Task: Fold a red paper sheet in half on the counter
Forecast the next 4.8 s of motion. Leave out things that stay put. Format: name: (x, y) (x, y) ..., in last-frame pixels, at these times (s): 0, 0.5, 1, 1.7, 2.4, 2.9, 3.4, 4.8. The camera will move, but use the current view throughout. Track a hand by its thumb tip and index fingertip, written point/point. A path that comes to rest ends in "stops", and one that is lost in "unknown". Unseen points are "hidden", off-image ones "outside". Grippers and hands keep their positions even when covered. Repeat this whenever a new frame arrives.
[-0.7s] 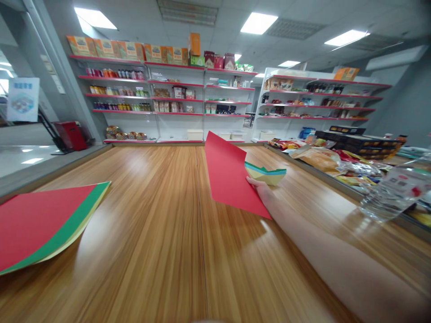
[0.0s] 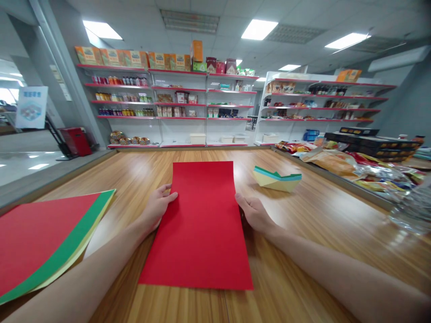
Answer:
red paper sheet: (201, 220) (199, 221) (201, 231) (212, 205) (207, 189) (213, 202) (211, 215) (219, 240)
nested stack of paper boats: (277, 181) (288, 185) (308, 191) stops
left hand: (180, 195)/(178, 186) (178, 195)/(177, 187) (183, 193)/(179, 194) (165, 186)/(172, 185) (178, 196)/(179, 189) (187, 199)/(185, 192) (190, 206)/(190, 192) unknown

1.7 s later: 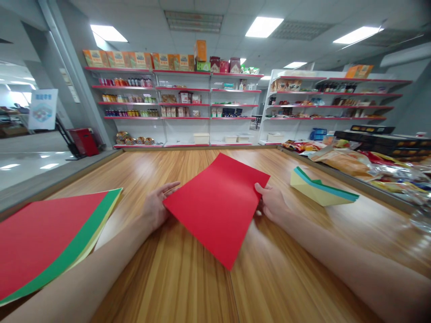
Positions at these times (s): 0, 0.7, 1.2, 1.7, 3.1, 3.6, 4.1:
red paper sheet: (219, 205) (214, 188) (221, 201) (218, 215) (228, 241) stops
left hand: (171, 184)/(178, 183) (184, 195)/(186, 187) (193, 198)/(191, 190) (197, 205)/(196, 191) unknown
right hand: (252, 182)/(251, 184) (247, 193)/(247, 193) (252, 190)/(249, 186) (252, 193)/(243, 178) (239, 213)/(225, 204) stops

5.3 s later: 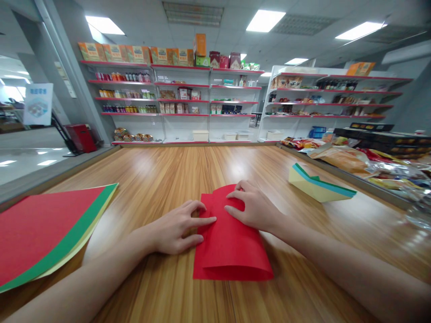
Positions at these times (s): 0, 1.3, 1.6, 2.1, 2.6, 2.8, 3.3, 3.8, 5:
left hand: (203, 241)/(219, 222) (172, 195)/(171, 184) (198, 227)/(209, 222) (195, 220)/(200, 222) (195, 220)/(199, 223) (195, 220)/(198, 224) (195, 224)/(201, 225) (200, 238)/(204, 238) (194, 222)/(199, 225)
right hand: (228, 208)/(225, 200) (222, 221)/(216, 214) (222, 222)/(216, 214) (221, 223)/(215, 216) (221, 224)/(215, 216) (221, 224)/(215, 216) (221, 223)/(214, 216) (221, 223)/(215, 216) (219, 228)/(213, 212)

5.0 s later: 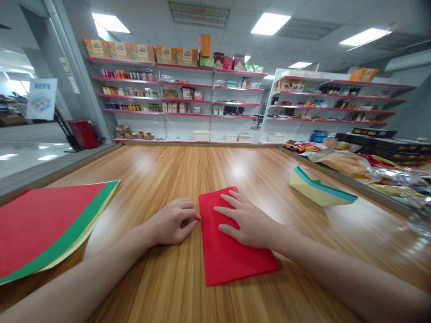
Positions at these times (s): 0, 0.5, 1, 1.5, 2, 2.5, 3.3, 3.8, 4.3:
right hand: (221, 228)/(215, 211) (222, 229)/(216, 211) (222, 229)/(216, 211) (222, 229)/(215, 212) (221, 230)/(214, 212) (220, 230)/(215, 207) (219, 235)/(214, 208) (220, 235)/(214, 209) (226, 239)/(215, 213)

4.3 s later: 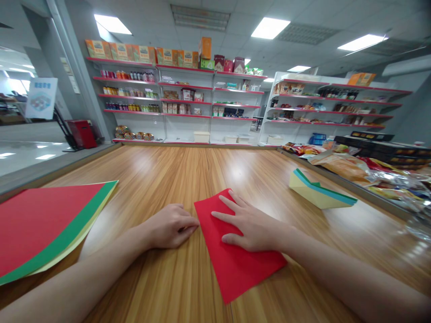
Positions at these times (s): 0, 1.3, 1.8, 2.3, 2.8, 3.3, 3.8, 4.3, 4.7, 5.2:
red paper sheet: (232, 242) hidden (236, 235) (237, 234) (237, 233) (240, 236) (235, 233) stops
left hand: (195, 228)/(201, 231) (187, 219)/(193, 223) (187, 219)/(194, 222) (188, 218)/(194, 222) (191, 216)/(199, 213) (204, 238)/(214, 233) (199, 226)/(206, 224) (199, 228)/(206, 229) stops

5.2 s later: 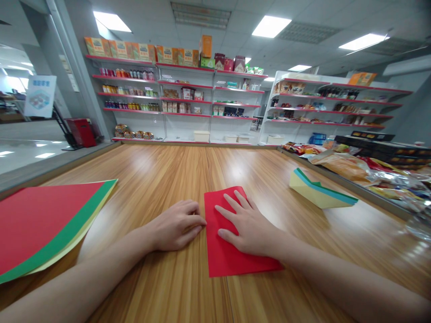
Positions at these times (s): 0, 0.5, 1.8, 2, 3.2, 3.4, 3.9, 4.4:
red paper sheet: (236, 232) hidden (235, 248) stops

